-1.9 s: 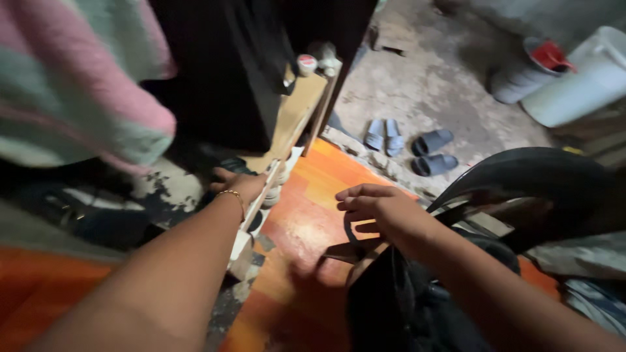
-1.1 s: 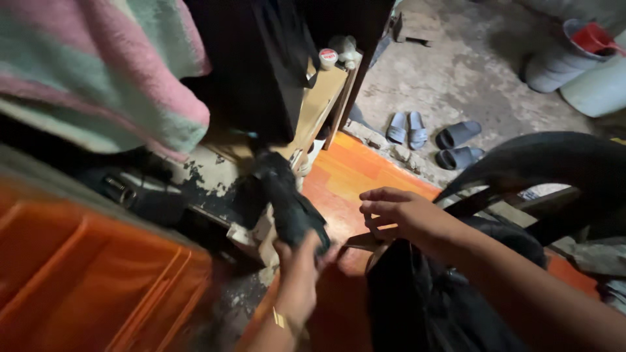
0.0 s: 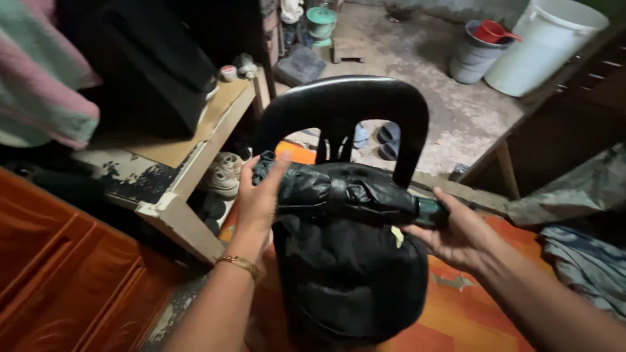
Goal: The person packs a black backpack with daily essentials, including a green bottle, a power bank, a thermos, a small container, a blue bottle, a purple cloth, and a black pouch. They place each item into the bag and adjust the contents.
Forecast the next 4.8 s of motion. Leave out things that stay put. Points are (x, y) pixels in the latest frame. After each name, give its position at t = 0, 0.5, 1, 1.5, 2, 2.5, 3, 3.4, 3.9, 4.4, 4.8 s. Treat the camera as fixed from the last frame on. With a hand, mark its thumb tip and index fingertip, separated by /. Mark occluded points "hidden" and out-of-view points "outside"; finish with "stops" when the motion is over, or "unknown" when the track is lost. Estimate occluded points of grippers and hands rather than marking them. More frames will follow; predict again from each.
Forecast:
folded dark umbrella: (344, 195) (371, 227) (408, 279) (431, 243) (368, 211) (373, 239) (361, 225) (335, 216) (314, 212) (298, 215) (302, 219)
black backpack: (350, 262) (350, 262) (350, 262) (348, 256) (341, 253) (345, 252) (354, 249) (350, 257) (362, 256) stops
left hand: (277, 155)/(270, 156) (291, 183)/(294, 190) (328, 247)/(339, 256) (310, 231)/(309, 232) (292, 250)/(287, 252) (292, 253)/(287, 258) (292, 228)/(294, 228) (295, 227)/(298, 228) (295, 225)/(296, 224) (290, 225)/(292, 222) (302, 232)/(295, 221)
right hand: (437, 189)/(417, 204) (460, 226)/(444, 239) (492, 267)/(479, 274) (520, 254)/(511, 268) (447, 207)/(438, 213) (426, 235)/(429, 236) (424, 222)/(418, 224) (350, 211)/(369, 204) (329, 204)/(325, 192) (328, 236)/(302, 202) (413, 241)/(447, 228)

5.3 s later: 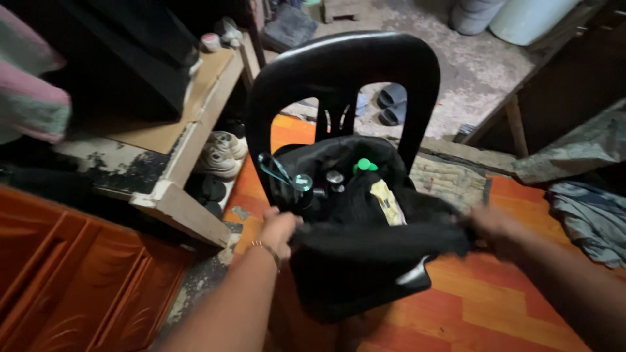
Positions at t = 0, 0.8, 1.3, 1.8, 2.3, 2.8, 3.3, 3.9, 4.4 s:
small round container with red and white lid: (210, 41) (210, 41) (210, 41) (210, 41) (210, 41) (210, 41) (210, 41) (210, 41) (221, 30)
left hand: (299, 219)/(287, 208) (220, 256)/(220, 244) outside outside (90, 189)/(110, 180) (174, 104)/(187, 101) (220, 63)/(227, 63) (235, 59)/(236, 53) (227, 54)/(235, 35)
right hand: (454, 216)/(459, 224) (396, 190)/(390, 190) (164, 215)/(160, 212) (121, 234)/(121, 231) (240, 153)/(237, 154) (258, 88)/(254, 90) (259, 37)/(262, 36) (265, 30)/(264, 31) (281, 39)/(280, 43)

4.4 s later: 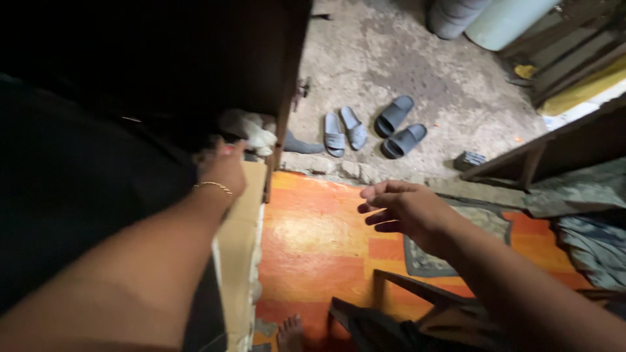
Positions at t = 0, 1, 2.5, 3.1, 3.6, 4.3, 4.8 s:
small round container with red and white lid: (227, 149) outside outside outside outside outside outside
left hand: (234, 174)/(242, 142) outside outside outside outside outside outside
right hand: (372, 199)/(366, 200) outside outside outside outside outside outside

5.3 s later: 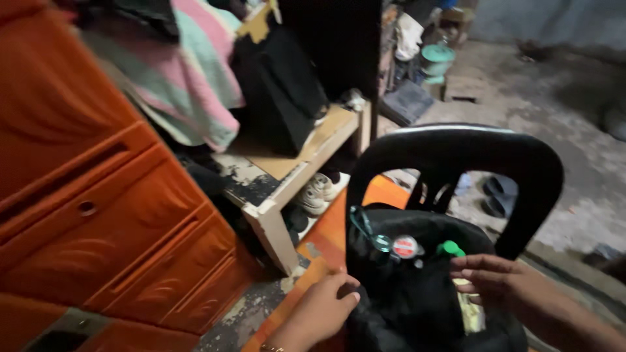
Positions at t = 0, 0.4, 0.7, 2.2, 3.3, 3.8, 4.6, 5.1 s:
blue bottle with white nozzle: hidden hidden hidden outside (120, 291) (345, 327) (432, 289) (456, 294)
left hand: (357, 295)/(354, 284) (281, 327)/(288, 314) outside unknown
right hand: (469, 266)/(459, 264) (402, 257)/(393, 250) (308, 288)/(304, 276) outside (86, 281)/(110, 176) (366, 307)/(356, 286) (466, 282)/(466, 285) (504, 274)/(496, 299)

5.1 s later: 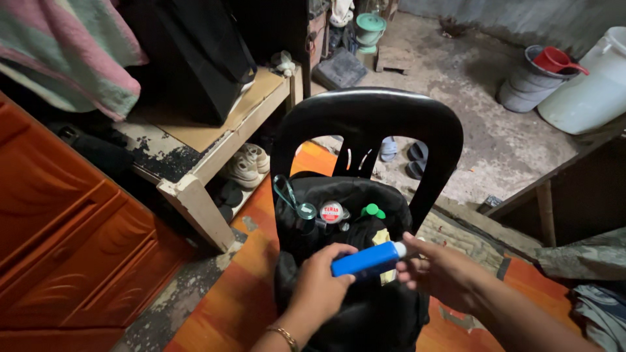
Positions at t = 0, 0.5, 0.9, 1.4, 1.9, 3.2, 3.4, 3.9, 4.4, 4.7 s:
blue bottle with white nozzle: (367, 260) (383, 202) (379, 195) (368, 203) (361, 206) stops
left hand: (350, 280)/(351, 254) (346, 269)/(350, 259) (349, 252)/(353, 247) (348, 271)/(351, 266) (311, 245)/(312, 238) unknown
right hand: (407, 236)/(401, 259) (407, 187)/(403, 201) (384, 198)/(389, 194) (378, 213)/(378, 210) (373, 246)/(385, 209) outside outside outside outside outside

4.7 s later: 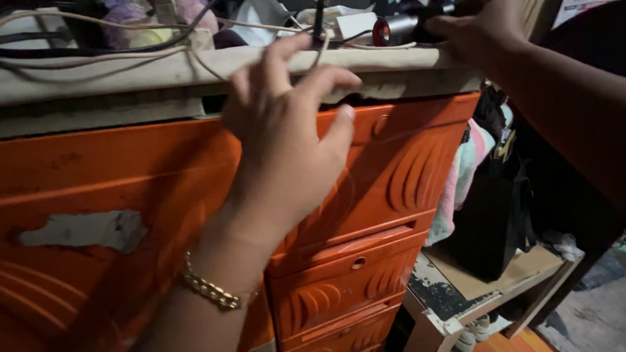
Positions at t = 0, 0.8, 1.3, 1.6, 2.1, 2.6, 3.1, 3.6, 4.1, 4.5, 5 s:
black headlamp with blue strap: (416, 24) (512, 299) (530, 340) outside outside outside outside outside outside outside outside
left hand: (350, 114)/(352, 90) (555, 350)/(498, 291) (547, 328)/(553, 326) outside outside outside outside outside outside outside outside
right hand: (434, 24)/(446, 13) (548, 323)/(522, 346) outside outside outside outside outside outside outside outside outside

